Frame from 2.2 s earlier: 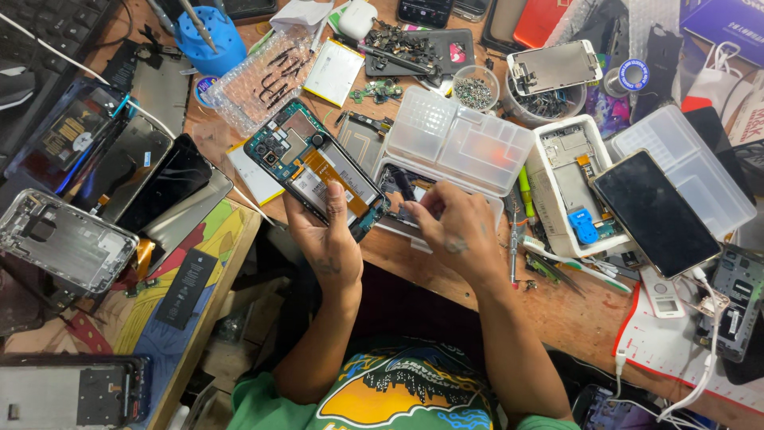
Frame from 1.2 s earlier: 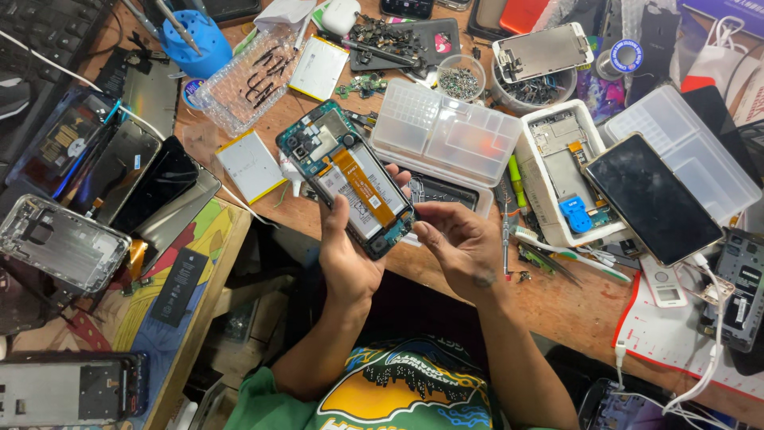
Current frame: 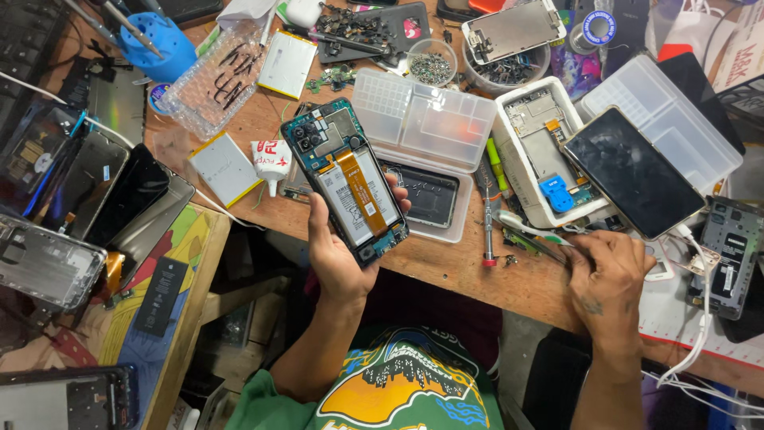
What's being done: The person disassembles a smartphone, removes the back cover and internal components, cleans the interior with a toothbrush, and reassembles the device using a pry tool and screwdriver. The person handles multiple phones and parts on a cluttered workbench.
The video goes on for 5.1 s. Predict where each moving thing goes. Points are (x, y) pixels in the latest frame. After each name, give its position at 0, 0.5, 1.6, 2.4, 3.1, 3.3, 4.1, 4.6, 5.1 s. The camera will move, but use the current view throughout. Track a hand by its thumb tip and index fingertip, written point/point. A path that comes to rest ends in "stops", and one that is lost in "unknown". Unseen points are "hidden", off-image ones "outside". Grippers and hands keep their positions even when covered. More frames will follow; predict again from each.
opened smartphone with orange flex cable: (345, 183) (371, 182) (377, 184) (381, 189) (375, 185) (377, 189) (381, 205) (395, 216) (412, 235)
white and green toothbrush: (552, 238) (513, 248) (474, 248) (487, 241) (471, 253) (446, 270) (550, 248) stops
left hand: (307, 195)/(368, 165) (329, 183)/(396, 173) (332, 186)/(405, 182) (338, 185)/(406, 183) (334, 186)/(399, 178) (337, 186)/(402, 181) (347, 205)/(392, 181) (360, 215)/(416, 202) (380, 234)/(426, 227)
right hand: (573, 250)/(575, 240) (524, 253)/(528, 249) (481, 263)/(482, 263) (501, 243)/(500, 243) (483, 261)/(482, 267) (459, 268)/(469, 271) (567, 259)/(576, 255) (537, 248)/(556, 247) (418, 217)/(421, 205)

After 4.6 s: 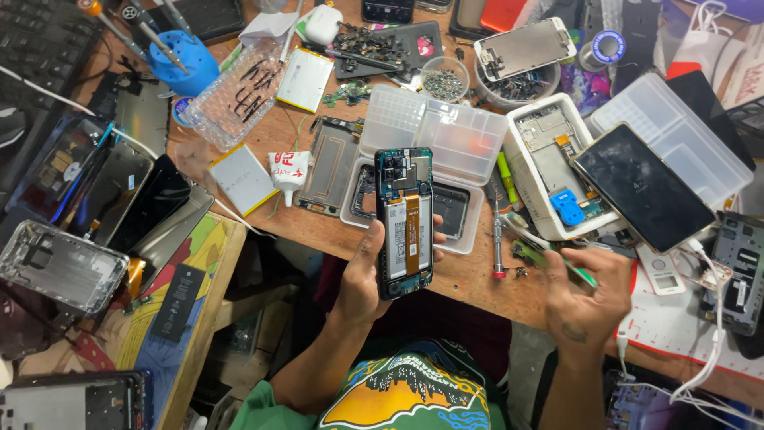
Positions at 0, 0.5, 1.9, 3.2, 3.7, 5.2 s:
opened smartphone with orange flex cable: (405, 222) (421, 241) (432, 238) (383, 204) (385, 202) (411, 222)
left hand: (371, 221)/(425, 208) (389, 239)/(436, 233) (406, 238)/(446, 221) (345, 206)/(403, 185) (350, 205)/(403, 184) (370, 220)/(428, 214)
right hand: (546, 255)/(565, 255) (428, 223)/(432, 211) (440, 228)/(446, 214) (425, 258)/(434, 252) (421, 260)/(428, 250) (435, 217)/(442, 205)

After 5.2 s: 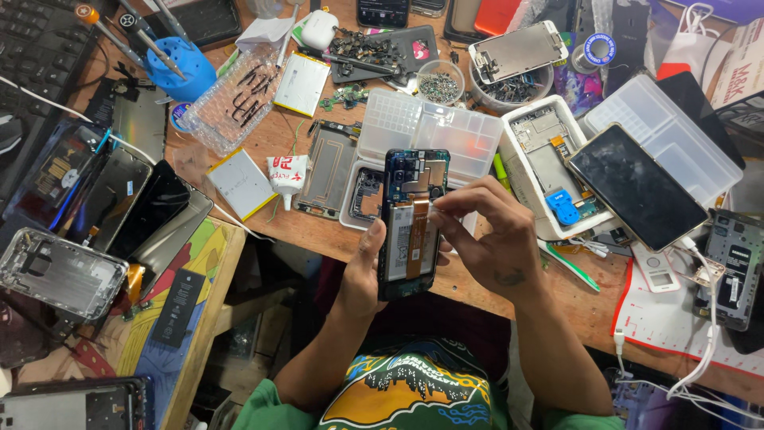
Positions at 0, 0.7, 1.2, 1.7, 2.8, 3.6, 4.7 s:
opened smartphone with orange flex cable: (413, 223) (415, 227) (422, 230) (424, 232) (422, 232) (418, 229) (396, 199)
left hand: (373, 222)/(430, 215) (382, 229)/(430, 215) (395, 231)/(439, 216) (398, 231)/(440, 220) (392, 231)/(438, 220) (383, 227)/(435, 216) (405, 222)/(374, 161)
right hand: (436, 219)/(444, 206) (432, 219)/(438, 198) (442, 221)/(450, 207) (443, 221)/(454, 211) (446, 223)/(455, 212) (429, 237)/(444, 206) (407, 272)/(428, 242)

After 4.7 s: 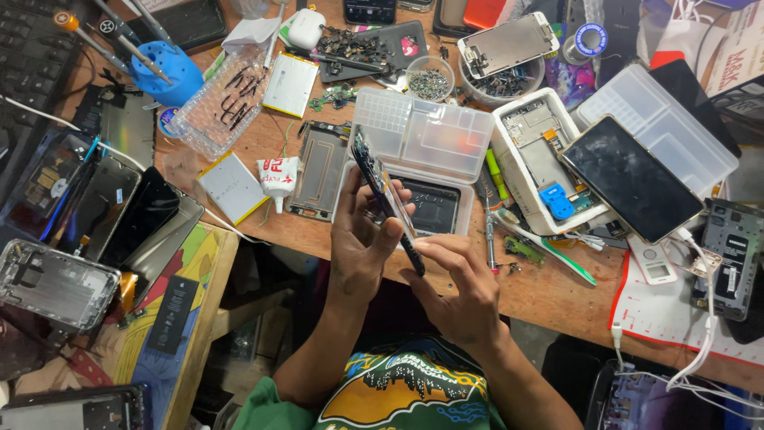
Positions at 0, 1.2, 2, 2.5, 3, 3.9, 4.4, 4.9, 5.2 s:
opened smartphone with orange flex cable: (388, 201) (406, 214) (387, 228) (369, 221) (359, 229) (363, 241) (368, 241) (365, 238) (356, 235)
left hand: (397, 224)/(364, 163) (349, 213)/(375, 179) (332, 226)/(415, 216) (329, 230)/(392, 204) (322, 241)/(377, 205) (322, 245)/(384, 217) (336, 245)/(387, 220) (328, 236)/(386, 218) (317, 231)/(376, 211)
right hand: (401, 273)/(421, 243) (435, 273)/(430, 247) (415, 290)/(411, 256) (530, 259)/(534, 248) (537, 262)/(543, 247) (486, 211)/(491, 193) (480, 197)/(485, 190) (489, 189)/(486, 183) (473, 201)/(480, 193)

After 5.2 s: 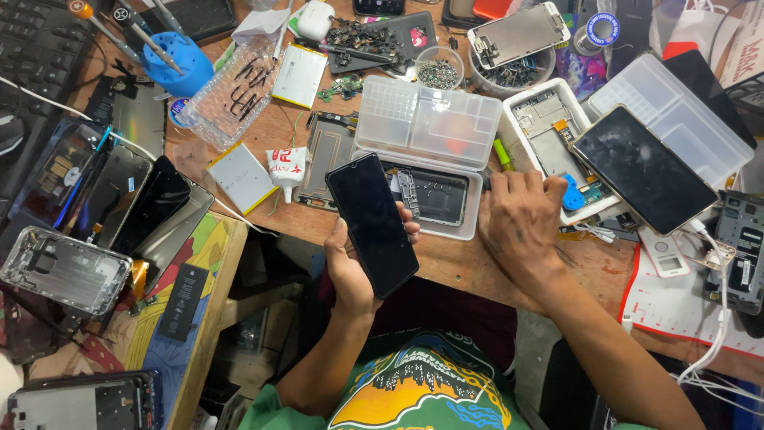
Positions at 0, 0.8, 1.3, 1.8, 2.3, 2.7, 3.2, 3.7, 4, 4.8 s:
opened smartphone with orange flex cable: (372, 225) (371, 232) (372, 236) (369, 227) (377, 228) (420, 258) (428, 246) (426, 245) (426, 246) (432, 237)
black and orange utility knife: (488, 185) (500, 168) (522, 147) (577, 129) (582, 164) (608, 194) (548, 142) (527, 141) (530, 137) (526, 116)
left hand: (334, 219)/(393, 201) (335, 230)/(380, 198) (339, 233)/(380, 200) (333, 226)/(383, 197) (338, 226)/(404, 206) (382, 250)/(445, 248) (391, 229)/(454, 244) (393, 225)/(449, 242) (394, 225)/(449, 240) (400, 221)/(449, 237)
right hand: (489, 194)/(496, 186) (502, 180)/(504, 158) (521, 150)/(529, 138) (585, 158)/(602, 146) (579, 189)/(557, 190) (520, 215)/(554, 184) (478, 187)/(505, 144) (467, 186)/(489, 145) (467, 184)/(488, 144) (478, 177)/(493, 137)

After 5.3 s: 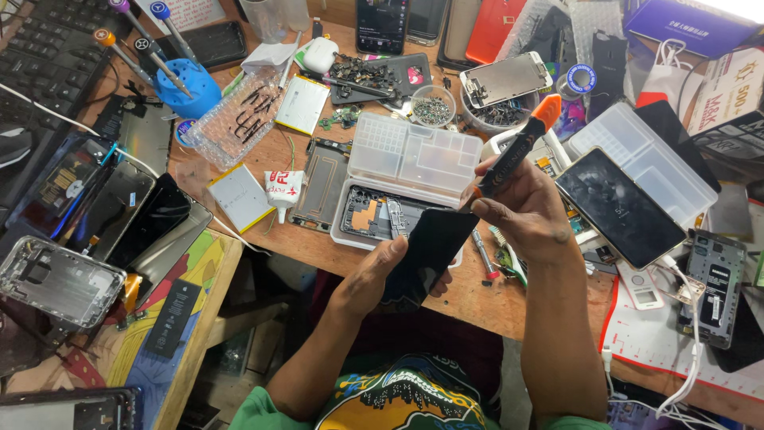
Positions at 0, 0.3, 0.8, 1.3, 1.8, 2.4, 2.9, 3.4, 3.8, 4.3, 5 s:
opened smartphone with orange flex cable: (426, 257) (430, 257) (425, 266) (421, 264) (410, 254) (410, 255) (407, 250) (416, 256) (414, 250) (415, 224) (416, 225)
black and orange utility knife: (514, 152) (519, 153) (513, 162) (518, 168) (535, 171) (545, 186) (528, 225) (536, 171) (523, 153) (508, 141) (489, 140)
left hand: (399, 239)/(441, 256) (400, 239)/(444, 257) (393, 244)/(444, 264) (389, 239)/(439, 262) (370, 233)/(429, 251) (375, 243)/(428, 253) (375, 243)/(422, 257) (384, 246)/(430, 264) (382, 224)/(434, 244) (418, 200)/(434, 223) (441, 228)/(400, 160)
right hand: (481, 207)/(482, 170) (485, 212)/(484, 173) (475, 216)/(478, 175) (491, 193)/(477, 186) (489, 196)/(486, 180) (472, 213)/(484, 190) (458, 212)/(470, 198) (476, 214)/(484, 188) (477, 199)/(482, 171) (469, 168)/(472, 145) (445, 167)/(457, 145)

